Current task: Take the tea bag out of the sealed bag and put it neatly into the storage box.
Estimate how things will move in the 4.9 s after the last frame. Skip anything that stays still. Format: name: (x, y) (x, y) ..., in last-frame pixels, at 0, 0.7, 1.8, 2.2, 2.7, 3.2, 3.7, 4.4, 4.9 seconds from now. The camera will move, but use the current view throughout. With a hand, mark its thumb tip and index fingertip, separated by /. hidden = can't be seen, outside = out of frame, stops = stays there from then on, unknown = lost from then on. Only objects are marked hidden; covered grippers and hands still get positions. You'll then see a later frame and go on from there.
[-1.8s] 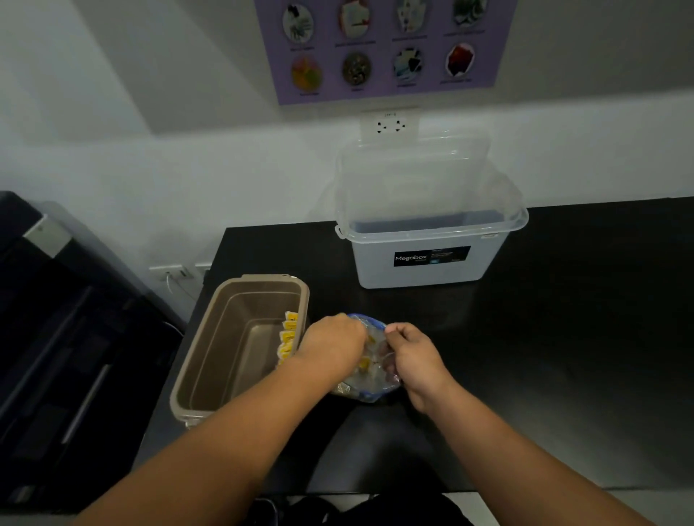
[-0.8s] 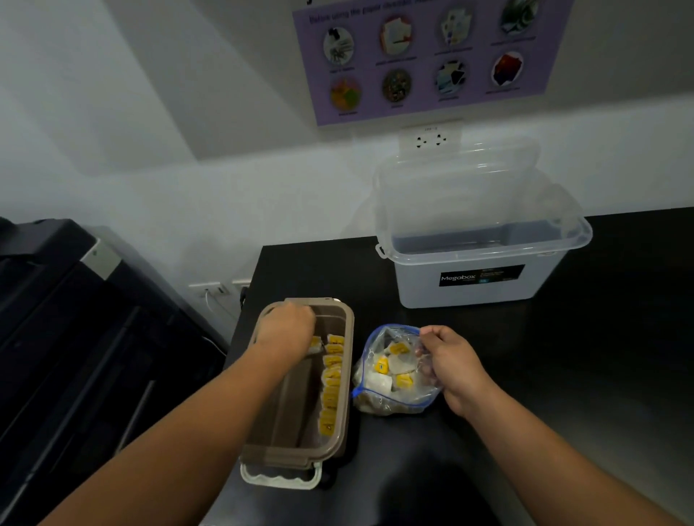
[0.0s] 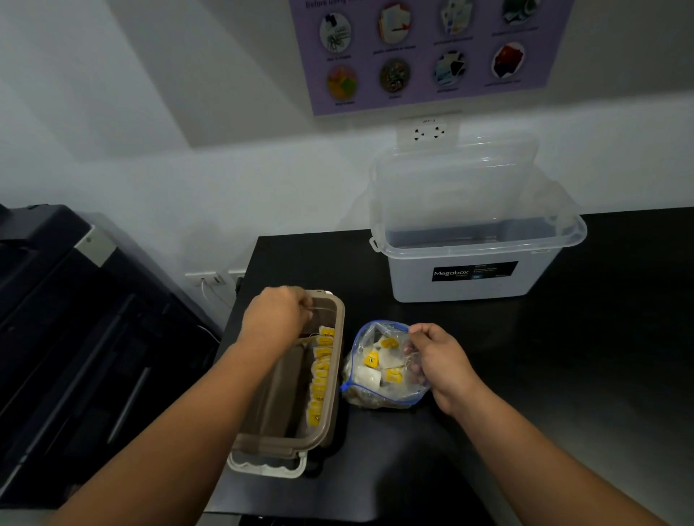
clear zip bag with blue seal: (383, 367) (395, 377) (383, 365) (384, 366) (386, 376) (387, 377) (387, 379) (412, 397) (403, 388)
white tea bag with yellow tag: hidden hidden (344, 321) (294, 344) (312, 340) (311, 339) (309, 341) stops
left hand: (307, 310)/(309, 304) (379, 372)/(387, 365) (330, 318)/(342, 314) (287, 334)/(292, 334) (298, 325)/(300, 328) (294, 328)/(296, 328) (344, 330)/(348, 321) (393, 382)/(390, 370) (412, 363)/(408, 359)
right hand: (410, 331)/(403, 331) (417, 338)/(407, 338) (412, 330)/(403, 331) (411, 334)/(404, 332) (418, 348)/(410, 347) (421, 353)/(414, 351) (414, 345)/(411, 356) (422, 346)/(416, 360) (428, 340)/(420, 349)

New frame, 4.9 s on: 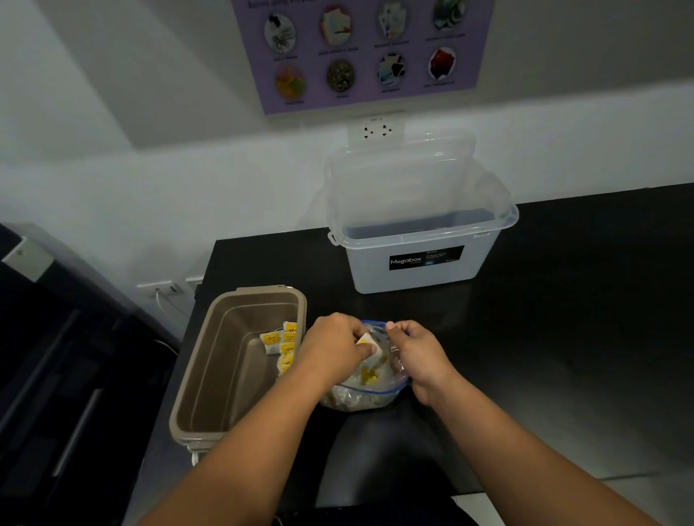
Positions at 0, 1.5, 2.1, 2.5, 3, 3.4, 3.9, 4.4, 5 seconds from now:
clear zip bag with blue seal: (368, 372) (349, 359) (349, 359) (349, 360) (358, 367) (374, 363) (375, 363) (372, 367) (357, 366)
white tea bag with yellow tag: (369, 348) (267, 355) (273, 343) (270, 341) (270, 335) stops
white tea bag with yellow tag: hidden hidden hidden hidden hidden hidden hidden (367, 350) (357, 320)
left hand: (374, 346)/(370, 342) (254, 351)/(247, 329) (270, 359)/(264, 356) (258, 356)/(261, 354) (352, 331)/(358, 324) (368, 373)/(345, 348) (367, 370)/(341, 356) (370, 359)/(372, 348) (358, 330)/(349, 296)
right hand: (387, 324)/(382, 334) (371, 320)/(366, 328) (371, 322)/(367, 328) (370, 321)/(366, 327) (374, 326)/(370, 332) (381, 332)/(379, 333) (381, 330)/(379, 332) (384, 328)/(379, 330) (381, 325)/(375, 325)

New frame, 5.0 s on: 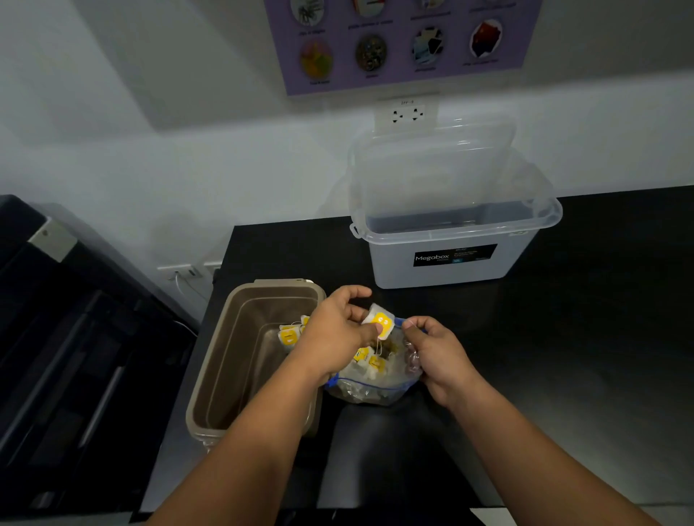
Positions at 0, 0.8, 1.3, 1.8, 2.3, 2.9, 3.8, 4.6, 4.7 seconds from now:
white tea bag with yellow tag: (380, 322) (275, 335) (288, 346) (287, 346) (290, 338) (288, 339) stops
left hand: (380, 332)/(371, 294) (273, 330)/(281, 315) (276, 336)/(289, 332) (280, 372)/(269, 350) (288, 348)/(274, 349) (367, 323)/(368, 320) (378, 352)/(383, 353) (375, 355)/(372, 351) (373, 356)/(370, 350)

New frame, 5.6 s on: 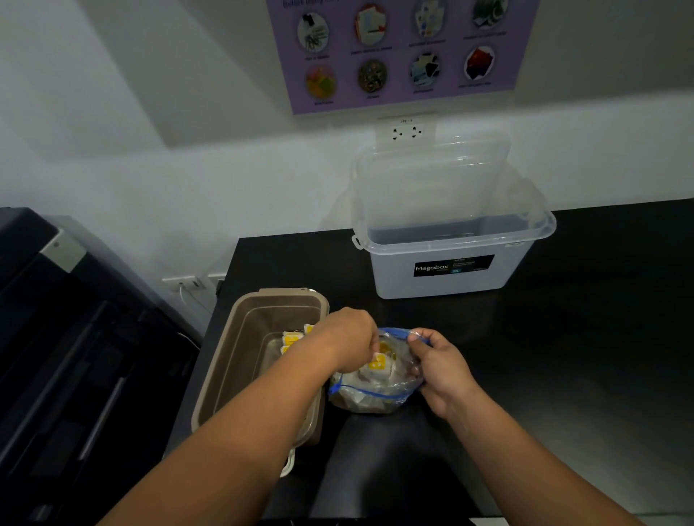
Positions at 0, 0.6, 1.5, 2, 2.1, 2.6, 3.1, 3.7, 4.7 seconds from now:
white tea bag with yellow tag: (377, 362) (364, 328) (287, 372) (290, 361) stops
left hand: (372, 351)/(377, 353) (357, 316)/(361, 315) (273, 357)/(272, 360) (281, 371)/(270, 342) (278, 383)/(269, 347) (291, 367)/(294, 366) (332, 303)/(332, 299) (370, 362)/(371, 356) (278, 325)/(277, 322)
right hand: (410, 337)/(404, 333) (404, 330)/(399, 326) (395, 324)/(390, 326) (396, 325)/(391, 325) (396, 324)/(391, 324) (396, 326)/(390, 326) (400, 334)/(394, 334) (404, 332)/(396, 329) (396, 324)/(390, 322)

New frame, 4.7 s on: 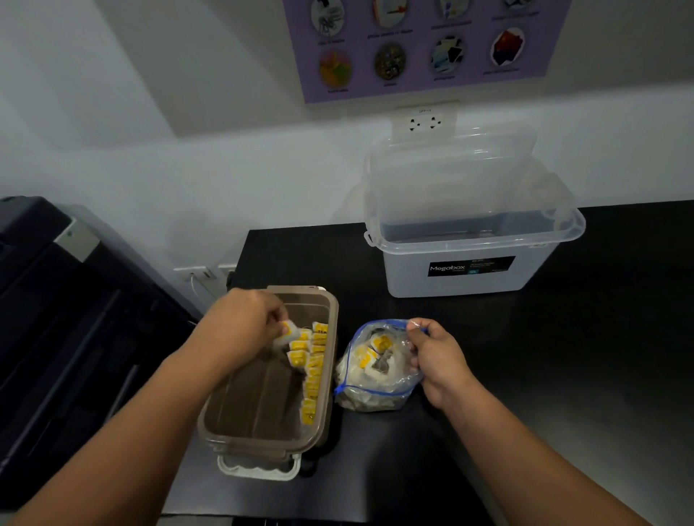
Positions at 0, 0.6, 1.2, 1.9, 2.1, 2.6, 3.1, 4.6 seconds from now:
clear zip bag with blue seal: (377, 367) (376, 368) (377, 370) (382, 366) (382, 369) (379, 374) (401, 379) (382, 364)
white tea bag with yellow tag: (285, 332) (298, 372) (293, 374) (295, 374) (295, 375) (294, 369) stops
left hand: (286, 325)/(285, 322) (293, 359)/(294, 364) (288, 359)/(292, 366) (296, 356)/(292, 365) (294, 357)/(292, 368) (347, 325)/(348, 327) (399, 362)/(385, 362) (278, 351)/(286, 347)
right hand: (408, 326)/(401, 324) (407, 328)/(401, 327) (405, 336)/(423, 331) (409, 361)/(402, 348) (408, 359)/(399, 350) (416, 341)/(394, 346) (424, 346)/(400, 349) (414, 338)/(400, 343)

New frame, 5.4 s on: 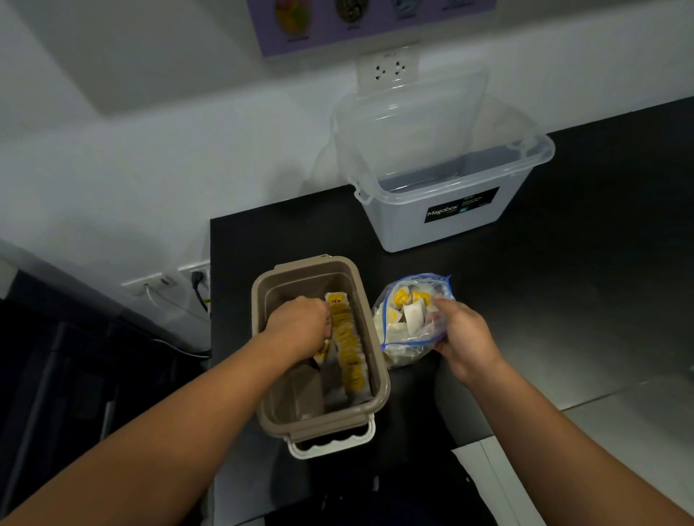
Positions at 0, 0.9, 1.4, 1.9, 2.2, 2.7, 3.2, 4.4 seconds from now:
clear zip bag with blue seal: (411, 320) (426, 335) (426, 336) (415, 328) (412, 327) (412, 329) (411, 329) (438, 320)
white tea bag with yellow tag: (322, 350) (331, 352) stops
white tea bag with yellow tag: hidden hidden (432, 323) (367, 282) (329, 352) (325, 365) stops
left hand: (325, 336)/(330, 335) (423, 318)/(412, 304) (425, 315)/(420, 311) (348, 278)/(355, 271) (313, 333)/(326, 337) (320, 369)/(314, 353) (318, 361)/(306, 342) (428, 308)/(406, 310)
right hand: (431, 301)/(423, 303) (448, 337)/(425, 317) (452, 297)/(425, 307) (441, 290)/(420, 299) (438, 291)/(418, 299) (441, 297)/(420, 301) (441, 296)/(421, 303) (450, 293)/(433, 305)

